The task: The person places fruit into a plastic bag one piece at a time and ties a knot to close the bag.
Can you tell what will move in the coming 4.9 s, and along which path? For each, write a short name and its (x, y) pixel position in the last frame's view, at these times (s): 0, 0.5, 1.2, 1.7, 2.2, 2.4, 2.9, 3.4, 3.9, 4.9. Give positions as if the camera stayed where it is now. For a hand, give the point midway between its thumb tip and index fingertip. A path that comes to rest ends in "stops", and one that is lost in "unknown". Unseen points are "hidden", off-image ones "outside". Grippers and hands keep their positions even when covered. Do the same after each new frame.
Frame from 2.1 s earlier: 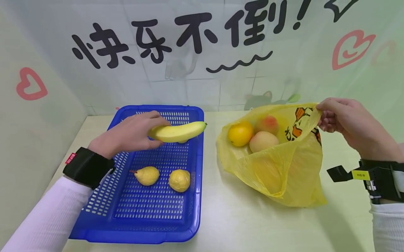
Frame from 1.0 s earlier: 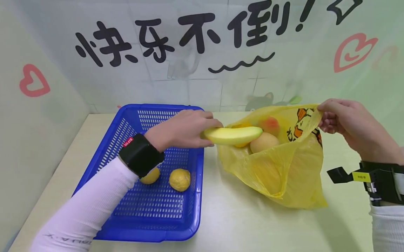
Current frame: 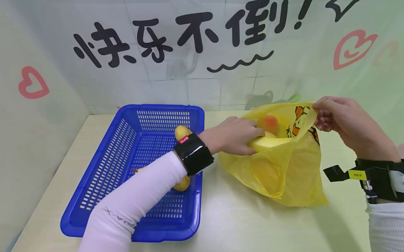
yellow banana: (271, 144) (276, 145) hidden hidden hidden hidden hidden hidden hidden (252, 156)
left hand: (253, 144) (262, 144) (271, 151) (273, 151) (265, 149) (264, 149) (262, 147) (256, 151) (252, 151) (241, 153)

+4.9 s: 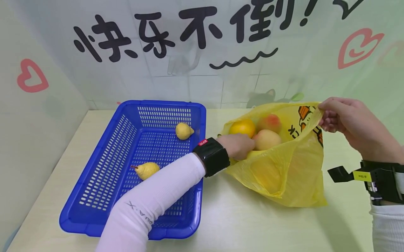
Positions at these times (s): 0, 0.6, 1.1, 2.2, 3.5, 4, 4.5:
yellow banana: (254, 155) (253, 156) (241, 154) stops
small yellow pear: (184, 131) (184, 131) hidden (184, 133) (172, 126) (186, 108) (222, 106)
left hand: (243, 152) (245, 151) (237, 123) (185, 135) (175, 127) (190, 109) (224, 105)

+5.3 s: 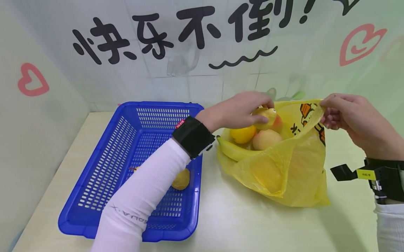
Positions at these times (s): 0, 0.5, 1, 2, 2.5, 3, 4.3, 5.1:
small yellow pear: (264, 118) (282, 137) hidden hidden hidden hidden hidden hidden
left hand: (265, 117) (279, 138) (283, 148) (283, 154) (274, 151) (260, 142) (154, 169) (150, 172)

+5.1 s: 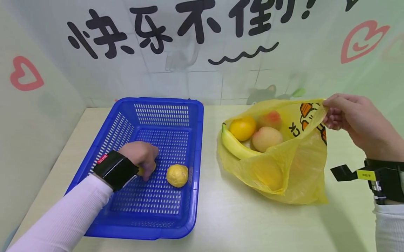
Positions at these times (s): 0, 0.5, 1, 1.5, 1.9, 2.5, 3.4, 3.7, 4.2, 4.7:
yellow pear with stem: (144, 169) (146, 165) (147, 138) (150, 117) (160, 108) (193, 102) (253, 112) (265, 113) (271, 111) (269, 115)
left hand: (148, 169) (149, 166) (152, 141) (156, 121) (164, 111) (196, 105) (252, 114) (263, 115) (270, 106) (265, 115)

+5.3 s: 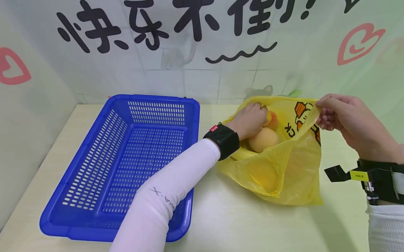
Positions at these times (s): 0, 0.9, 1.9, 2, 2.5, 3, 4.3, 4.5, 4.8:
wrinkled yellow lemon: (172, 179) (172, 179) (172, 179) (172, 179) (172, 179) (172, 179) (170, 180) (166, 177) (159, 163)
left hand: (260, 117) (256, 117) (248, 110) (239, 109) (187, 135) (175, 168) (173, 180) (171, 175) (166, 161)

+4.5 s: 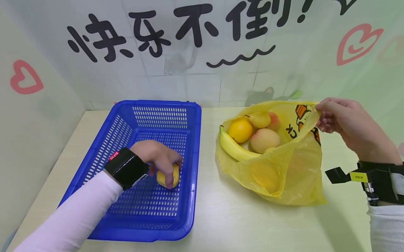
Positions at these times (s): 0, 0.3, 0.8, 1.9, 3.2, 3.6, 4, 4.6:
wrinkled yellow lemon: (168, 176) (161, 161) (173, 135) (249, 121) (283, 126) (287, 126) (289, 129) (289, 130)
left hand: (174, 177) (169, 163) (180, 135) (249, 120) (281, 125) (284, 124) (284, 126) (285, 130)

